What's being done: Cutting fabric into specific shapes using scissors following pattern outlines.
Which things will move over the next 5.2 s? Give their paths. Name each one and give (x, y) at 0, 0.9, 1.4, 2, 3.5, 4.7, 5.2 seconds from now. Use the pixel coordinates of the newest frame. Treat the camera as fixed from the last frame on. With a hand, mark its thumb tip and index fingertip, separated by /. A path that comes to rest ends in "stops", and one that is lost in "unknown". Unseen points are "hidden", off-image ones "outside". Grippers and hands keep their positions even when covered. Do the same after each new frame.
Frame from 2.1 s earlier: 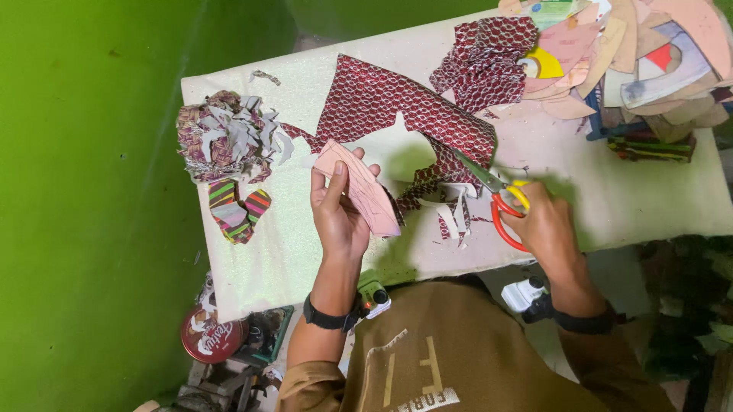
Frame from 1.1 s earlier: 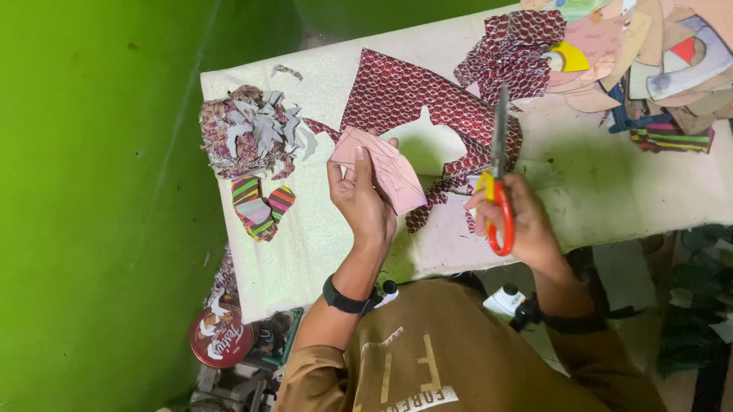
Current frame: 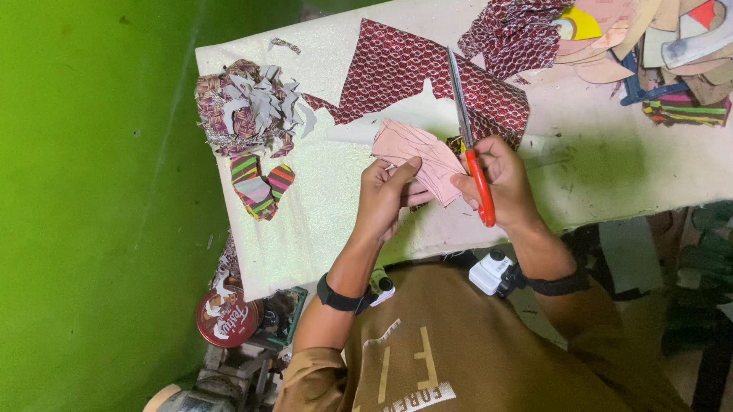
scissors with red and yellow handles: (468, 143) (470, 154) (484, 148) (485, 139) (458, 166) (583, 178) (602, 227)
pink pattern template with fabric piece: (420, 159) (412, 174) (402, 170) (408, 174) (433, 220) (513, 207) (555, 210)
left hand: (414, 160)/(419, 156) (439, 195)/(436, 184) (433, 179)/(426, 169) (439, 180)/(430, 167) (457, 201)/(459, 202) (526, 182)/(529, 181) (567, 189)/(565, 189)
right hand: (453, 180)/(471, 160) (455, 192)/(469, 168) (462, 187)/(478, 168) (454, 176)/(475, 154) (462, 201)/(468, 172) (581, 208)/(596, 195) (616, 221)/(593, 244)

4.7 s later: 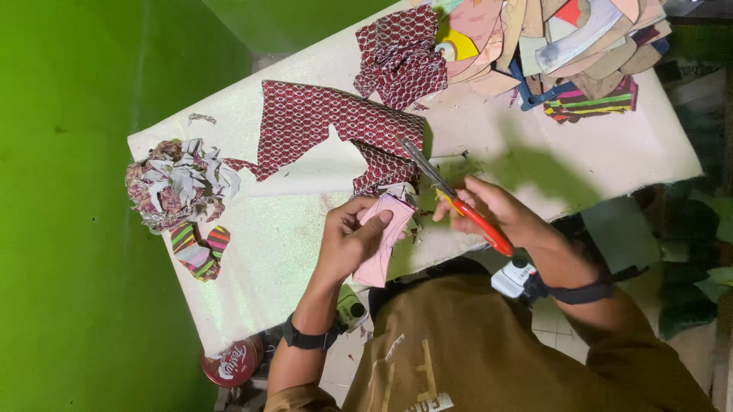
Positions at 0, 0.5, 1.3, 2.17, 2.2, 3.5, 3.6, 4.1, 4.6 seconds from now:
scissors with red and yellow handles: (450, 195) (488, 233) (489, 236) (485, 243) (484, 243) (491, 244) (489, 245) stops
pink pattern template with fabric piece: (381, 239) (419, 234) (426, 239) (423, 245) stops
left hand: (387, 214)/(393, 211) (425, 213)/(427, 211) (432, 214)/(435, 212) (430, 220)/(431, 222) (429, 220)/(430, 222) (432, 222)/(433, 222) (431, 222)/(433, 223) (430, 224)/(433, 224) (429, 230)/(432, 223)
right hand: (454, 223)/(466, 207) (499, 225)/(484, 251) (498, 246)/(483, 251) (499, 245)/(489, 253) (500, 235)/(494, 251) (497, 274)/(501, 258) (496, 279)/(499, 257) (491, 276)/(499, 252) (490, 286)/(490, 239)

